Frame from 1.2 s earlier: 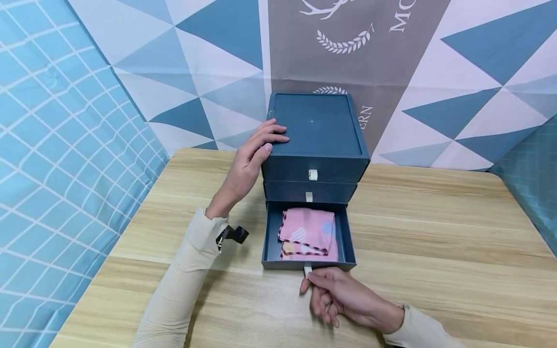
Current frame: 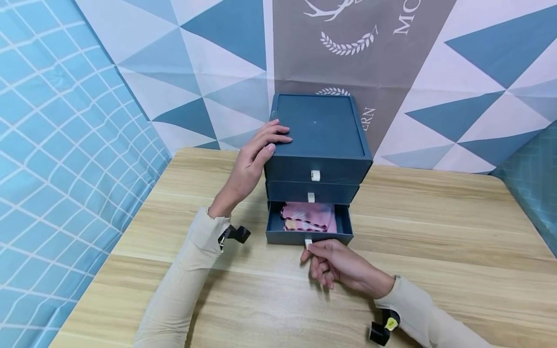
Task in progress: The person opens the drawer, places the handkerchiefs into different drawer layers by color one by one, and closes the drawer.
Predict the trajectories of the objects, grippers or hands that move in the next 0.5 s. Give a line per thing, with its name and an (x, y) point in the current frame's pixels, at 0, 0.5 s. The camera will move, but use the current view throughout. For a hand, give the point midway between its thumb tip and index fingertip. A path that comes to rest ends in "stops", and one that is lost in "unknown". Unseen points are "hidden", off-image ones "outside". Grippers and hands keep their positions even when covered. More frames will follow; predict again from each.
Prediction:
right hand: (300, 257) (299, 241)

